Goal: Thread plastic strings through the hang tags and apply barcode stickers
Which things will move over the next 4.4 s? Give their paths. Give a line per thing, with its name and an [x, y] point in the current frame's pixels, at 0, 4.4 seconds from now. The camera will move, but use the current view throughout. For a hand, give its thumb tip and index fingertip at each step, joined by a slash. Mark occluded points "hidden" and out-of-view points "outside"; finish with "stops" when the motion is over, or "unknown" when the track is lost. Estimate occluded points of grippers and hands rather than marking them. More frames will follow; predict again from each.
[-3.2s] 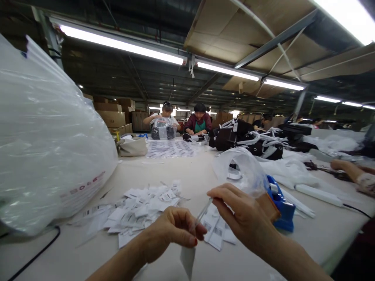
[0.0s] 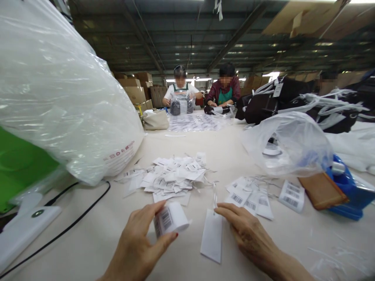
curled strip of barcode stickers: [171, 220] [157, 218]
right hand: [229, 220]/[213, 215] [224, 268]/[231, 259]

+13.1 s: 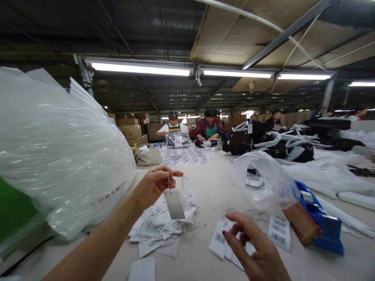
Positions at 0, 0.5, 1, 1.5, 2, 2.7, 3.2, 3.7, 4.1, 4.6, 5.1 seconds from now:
white hang tag with string: [174, 204] [192, 279] [238, 272] outside [206, 272] [203, 265] [202, 272] [206, 272] [210, 266] [216, 265] [218, 270]
left hand: [172, 176]/[170, 175] [190, 232]/[192, 231] outside/[218, 233] outside/[234, 256] outside/[220, 271] [206, 258]/[211, 265] [205, 259]/[209, 252] [196, 252]/[189, 237] outside/[212, 260] outside/[216, 267] outside/[219, 256]
right hand: [227, 233]/[227, 220] [211, 227]/[211, 236] [227, 217]/[224, 227] [223, 217]/[222, 226] [229, 208]/[228, 217] [230, 205]/[230, 217] [217, 230]/[223, 240] [218, 238]/[223, 246] [221, 237]/[226, 245] [226, 241]/[228, 251] [225, 242]/[230, 251]

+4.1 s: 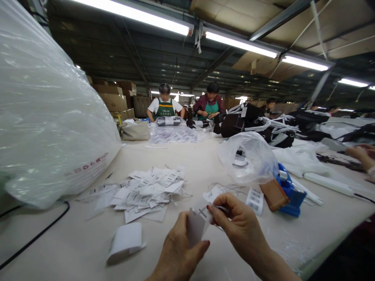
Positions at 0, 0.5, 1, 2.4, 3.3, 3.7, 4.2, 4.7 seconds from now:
white hang tag with string: [196, 229] [202, 228] [204, 232] [203, 244] [198, 243] [191, 258] [197, 256] [213, 232]
left hand: [205, 242]/[197, 223] [205, 242]/[201, 229] [209, 255]/[204, 221] [211, 262]/[207, 237] [199, 261]/[210, 231] [208, 248]/[212, 244] [210, 256]/[210, 256] [210, 252]/[200, 204]
right hand: [210, 205]/[214, 212] [214, 209]/[215, 217] [213, 210]/[217, 217] [213, 191]/[217, 198] [210, 190]/[217, 197] [216, 191]/[221, 198] [221, 195]/[224, 203] [217, 195]/[220, 200]

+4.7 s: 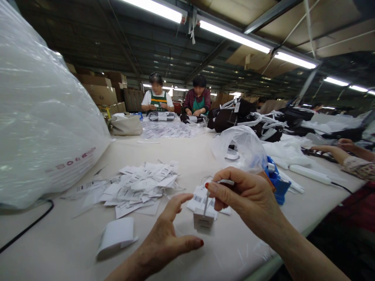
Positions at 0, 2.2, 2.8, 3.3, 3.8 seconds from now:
white hang tag with string: [203, 222] hidden [176, 239] stops
right hand: [208, 185]/[211, 191] [212, 173]/[215, 181] [183, 178]/[185, 180] [180, 178]/[181, 182] [186, 228]/[182, 237]

